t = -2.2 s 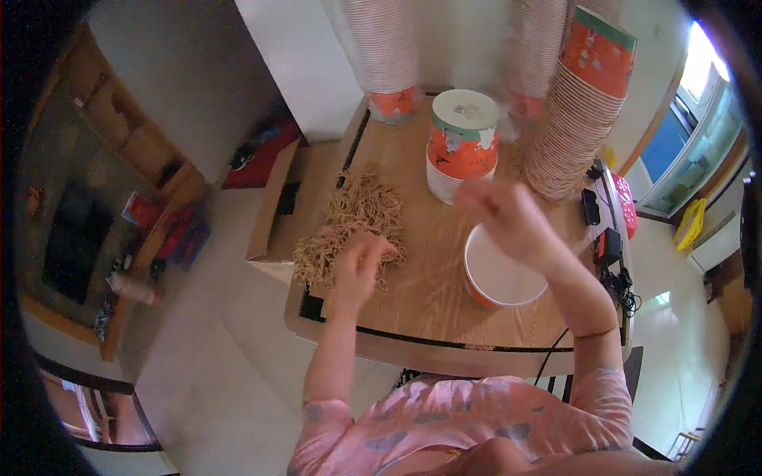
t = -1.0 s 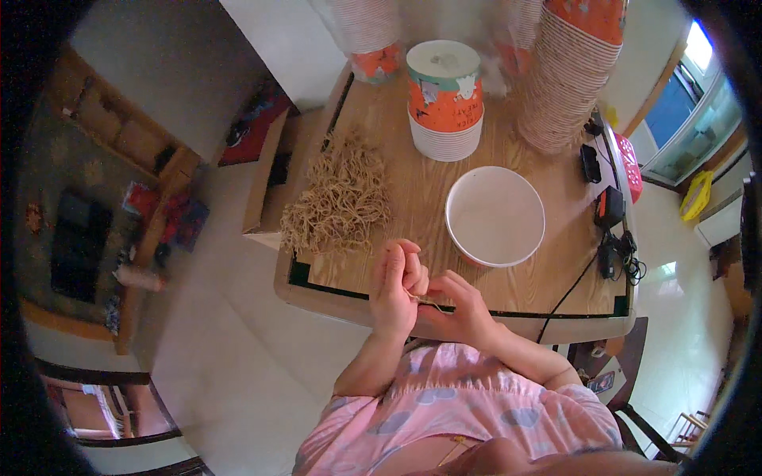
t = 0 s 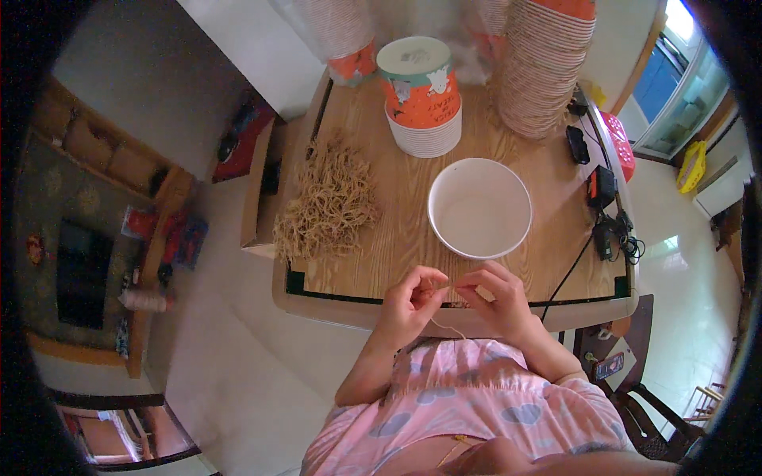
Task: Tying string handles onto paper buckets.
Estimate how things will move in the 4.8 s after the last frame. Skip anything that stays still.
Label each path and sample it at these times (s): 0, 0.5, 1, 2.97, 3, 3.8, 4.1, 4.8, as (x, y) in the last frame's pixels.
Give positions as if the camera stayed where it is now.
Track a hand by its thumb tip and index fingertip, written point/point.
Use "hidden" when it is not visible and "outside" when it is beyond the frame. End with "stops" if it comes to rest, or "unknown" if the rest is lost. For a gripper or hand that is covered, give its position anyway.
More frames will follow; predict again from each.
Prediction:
orange paper bucket with white interior: (480, 209) (480, 209) (480, 209) (466, 259) stops
piece of tan twine: (436, 322) (433, 321) (432, 320) (438, 307) (438, 307) (438, 309) (438, 309) (439, 317)
left hand: (441, 289)/(439, 287) (449, 287)/(449, 281) (444, 279)/(442, 274) (494, 224)/(490, 223) (493, 224)/(488, 223) (493, 224)/(489, 221) (494, 225)/(491, 221) (483, 219)/(490, 201)
right hand: (463, 293)/(463, 283) (468, 289)/(469, 280) (486, 277)/(491, 263) (520, 214)/(517, 218) (519, 214)/(516, 218) (508, 222)/(505, 219) (507, 223)/(503, 220) (510, 205)/(509, 206)

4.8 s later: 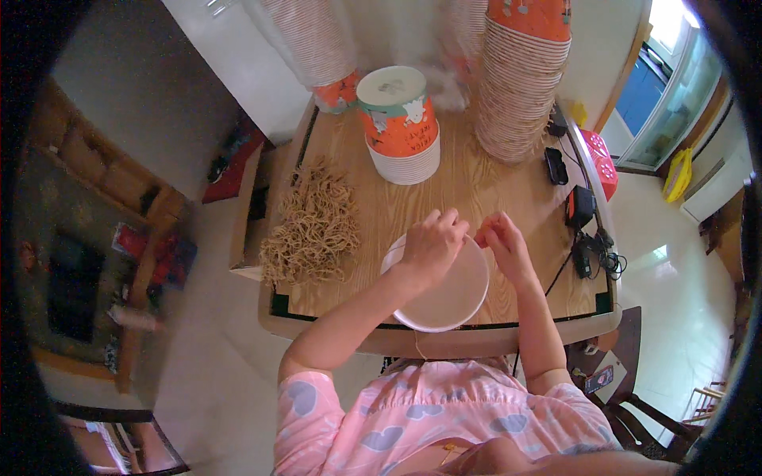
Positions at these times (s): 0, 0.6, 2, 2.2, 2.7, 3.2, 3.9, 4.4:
orange paper bucket with white interior: (438, 286) (441, 284) (441, 285) (441, 286) (440, 285) (443, 285) (468, 280) (469, 282)
piece of tan twine: (417, 338) (411, 334) (411, 335) (411, 335) (411, 335) (466, 232) (458, 224) (460, 226)
left hand: (458, 244)/(465, 226) (458, 241)/(460, 225) (465, 251)/(460, 249) (465, 250)/(460, 248) (466, 247)/(461, 246) (456, 239)/(454, 230) (456, 226)/(459, 228) (461, 234)/(464, 235)
right hand: (485, 229)/(485, 230) (457, 258)/(461, 243) (488, 244)/(487, 239) (485, 244)/(481, 241) (480, 244)/(475, 239) (474, 227)/(474, 224) (457, 210)/(456, 207) (463, 221)/(461, 218)

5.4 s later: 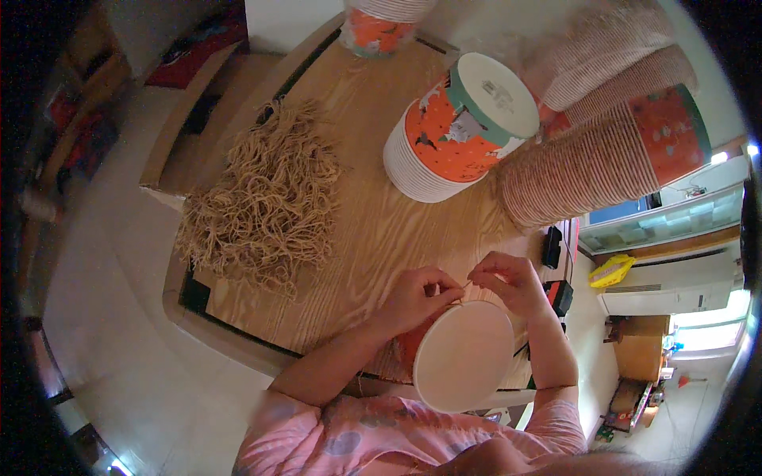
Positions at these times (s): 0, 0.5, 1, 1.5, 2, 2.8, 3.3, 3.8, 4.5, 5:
left hand: (459, 294)/(454, 292) (453, 283)/(452, 285) (451, 304)/(461, 294) (457, 297)/(457, 289) (453, 287)/(455, 293) (454, 293)/(457, 287) (453, 293)/(456, 287) (448, 293)/(450, 288) (435, 297)/(438, 291) (451, 298)/(452, 290)
right hand: (475, 283)/(471, 277) (476, 281)/(477, 279) (474, 284)/(472, 282) (471, 291)/(473, 286) (464, 297)/(470, 291) (470, 296)/(468, 287) (466, 293)/(467, 290) stops

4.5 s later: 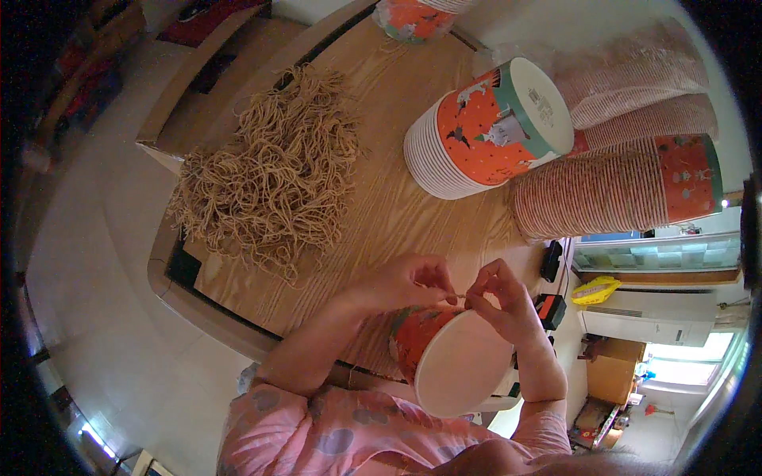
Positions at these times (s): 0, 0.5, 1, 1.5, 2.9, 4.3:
orange paper bucket with white interior: (458, 358) (458, 358) (459, 358) (459, 358) (456, 357) (446, 369)
piece of tan twine: (460, 297) (463, 301) (462, 299) (461, 288) (462, 286) (463, 314)
left hand: (444, 298)/(447, 292) (460, 301)/(461, 292) (457, 298)/(457, 292) (453, 279)/(453, 275) (446, 275)/(441, 269) (456, 307)/(451, 302)
right hand: (470, 300)/(479, 288) (469, 300)/(480, 289) (470, 301)/(477, 288) (465, 293)/(466, 290) (464, 283)/(461, 286) (465, 317)/(467, 309)

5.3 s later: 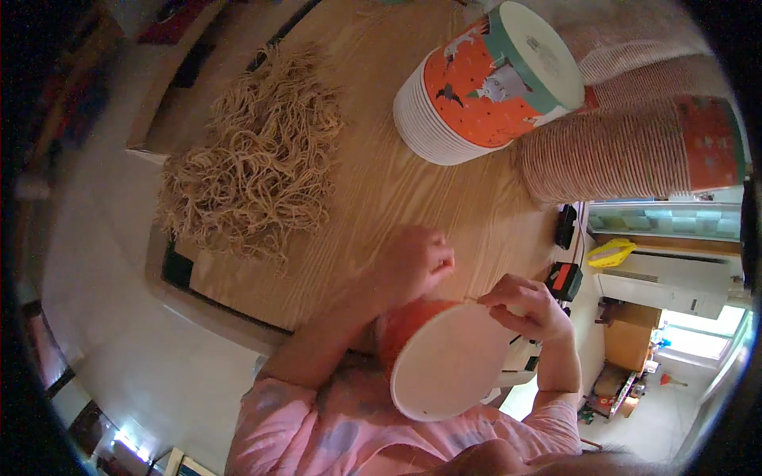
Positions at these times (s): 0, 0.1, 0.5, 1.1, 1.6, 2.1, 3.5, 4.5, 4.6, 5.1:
orange paper bucket with white interior: (445, 358) (442, 351) (452, 342) (431, 389) (422, 357) (422, 357) (422, 357) (390, 362) (390, 362) (391, 353)
piece of tan twine: (473, 299) hidden hidden hidden (422, 349) (421, 307) (483, 262) (332, 292) stops
left hand: (448, 271)/(443, 266) (433, 245)/(428, 243) (368, 195)/(364, 192) (561, 450)/(589, 414) (457, 339)/(483, 312) (430, 290)/(452, 262) (479, 278)/(473, 270) (442, 295)/(443, 292) (443, 292)/(443, 289) (445, 288)/(442, 281)
right hand: (494, 313)/(484, 304) (503, 318)/(490, 311) (506, 352)/(501, 341) (460, 304)/(471, 282) (490, 341)/(512, 327) (499, 312)/(501, 305) (498, 261)/(499, 259) (464, 304)/(465, 297) (463, 303)/(464, 296) (462, 295)/(456, 285)

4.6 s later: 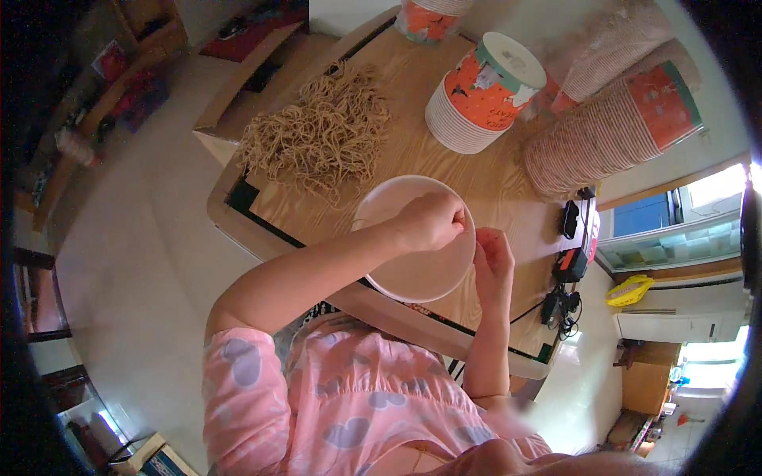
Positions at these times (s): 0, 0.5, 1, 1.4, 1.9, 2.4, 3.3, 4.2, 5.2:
orange paper bucket with white interior: (414, 242) (416, 239) (416, 240) (415, 240) (421, 238) (460, 254) (450, 237) stops
piece of tan twine: (370, 221) (372, 221) (372, 222) (372, 222) (478, 213) (412, 293) (410, 282) (415, 291) (414, 290)
left hand: (458, 227)/(459, 229) (459, 225)/(457, 223) (459, 226)/(459, 228) (459, 225)/(458, 228) (462, 207)/(465, 200) (467, 208)/(460, 211) (476, 235)/(474, 241) (475, 230)/(472, 235) (463, 229)/(460, 228)
right hand: (474, 241)/(475, 234) (474, 237)/(469, 229) (481, 231)/(477, 228) (474, 235)/(472, 229) (486, 215)/(484, 213) (483, 206)/(482, 201) (493, 221)/(492, 211) (490, 220)/(489, 211) (473, 213)/(475, 212)

